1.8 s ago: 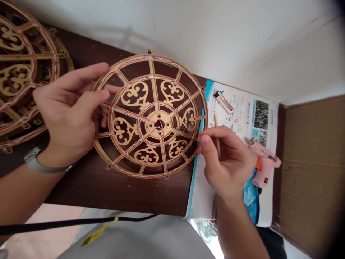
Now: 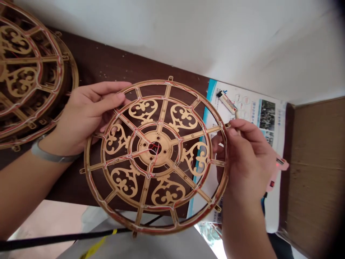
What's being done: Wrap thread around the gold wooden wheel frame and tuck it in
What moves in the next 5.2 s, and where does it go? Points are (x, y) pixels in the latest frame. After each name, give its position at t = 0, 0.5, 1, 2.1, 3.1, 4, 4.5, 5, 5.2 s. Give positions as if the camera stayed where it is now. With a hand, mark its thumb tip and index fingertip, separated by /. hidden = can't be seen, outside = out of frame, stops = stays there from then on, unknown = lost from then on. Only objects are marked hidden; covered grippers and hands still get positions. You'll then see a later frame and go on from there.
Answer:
gold ornate wheel frame: (155, 148) (153, 151) (153, 150) (174, 115) (176, 117) (176, 116) (188, 113) (181, 107) (177, 111)
thin wooden stick: (235, 122) (235, 121) (220, 138) hidden hidden hidden hidden hidden hidden
left hand: (128, 98)/(128, 84) (129, 100)/(131, 88) (127, 100)/(130, 87) (167, 145)/(188, 140) (217, 155)/(217, 165) (208, 152)/(210, 167) unknown
right hand: (224, 128)/(229, 125) (227, 130)/(233, 128) (233, 129)/(211, 139) (245, 121)/(227, 129) (237, 129)/(223, 141) (236, 132)/(223, 145) (261, 127)/(236, 143) (257, 129)/(232, 138) (247, 129)/(226, 136)

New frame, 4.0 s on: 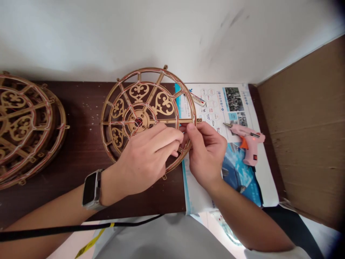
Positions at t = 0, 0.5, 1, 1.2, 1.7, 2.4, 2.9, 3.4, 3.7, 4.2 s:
gold ornate wheel frame: (139, 122) (150, 118) (145, 114) (143, 118) (143, 120) (141, 108) (134, 119) (133, 121) (133, 121) (136, 120)
thin wooden stick: hidden hidden hidden hidden (190, 115) (189, 125) (190, 118) (185, 119) stops
right hand: (188, 122)/(183, 135) (202, 113)/(195, 130) (201, 116)/(192, 127) (196, 118)/(188, 127) (192, 117)/(184, 124) (193, 123)/(186, 126) (187, 133)/(185, 143) (182, 134)/(180, 144) (181, 133)/(181, 143) (183, 130)/(183, 139)

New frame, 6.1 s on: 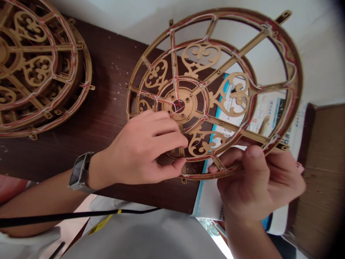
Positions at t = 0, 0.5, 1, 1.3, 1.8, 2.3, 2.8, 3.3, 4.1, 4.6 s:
gold ornate wheel frame: (178, 106) (179, 108) (242, 63) (204, 69) (187, 94) (185, 102) (177, 101) stops
thin wooden stick: (263, 128) (266, 128) (291, 133) (311, 136) outside (246, 161) (193, 158) (185, 154) (189, 152) (184, 154)
right hand: (246, 144)/(241, 163) (251, 144)/(243, 160) (312, 157)/(316, 148) (286, 149)/(291, 137) (254, 143)/outside (229, 154)/(218, 146) (183, 156)/(181, 161) (176, 152)/(174, 156) (180, 152)/(177, 156) (176, 154)/(173, 158)

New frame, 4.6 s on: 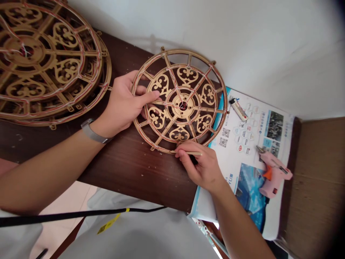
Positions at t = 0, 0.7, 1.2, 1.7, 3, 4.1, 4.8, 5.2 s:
thin wooden stick: (187, 153) (199, 147) (205, 149) (199, 154) (189, 154) (193, 152) stops
right hand: (180, 152)/(177, 155) (192, 146)/(185, 150) (197, 147)/(191, 147) (190, 153)/(187, 157) (180, 154)/(176, 156) stops

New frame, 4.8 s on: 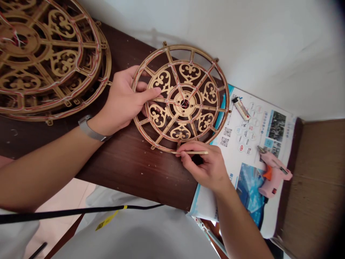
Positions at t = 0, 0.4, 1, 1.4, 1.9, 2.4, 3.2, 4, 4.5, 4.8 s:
thin wooden stick: (191, 153) (193, 152) (191, 153) (190, 152) (193, 157) (189, 157) (177, 156) stops
right hand: (181, 152)/(177, 154) (183, 152)/(179, 155) (182, 152)/(178, 155) (181, 152)/(176, 154) (183, 155)/(178, 156) (181, 155)/(182, 160) (175, 155)/(176, 162) (176, 157)/(182, 169) stops

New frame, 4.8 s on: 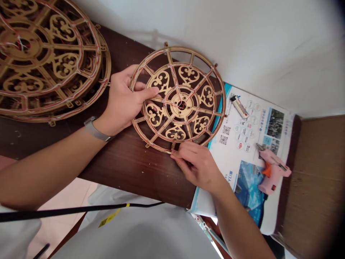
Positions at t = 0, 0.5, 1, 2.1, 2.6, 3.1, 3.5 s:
thin wooden stick: (175, 155) (182, 155) (183, 156) (181, 155) (182, 154) (184, 154) (185, 154)
right hand: (173, 155)/(180, 166) (174, 154)/(176, 161) (176, 155)/(175, 160) (175, 155)/(170, 155) (175, 154)/(171, 155) (178, 153)/(174, 156) (178, 152)/(174, 156)

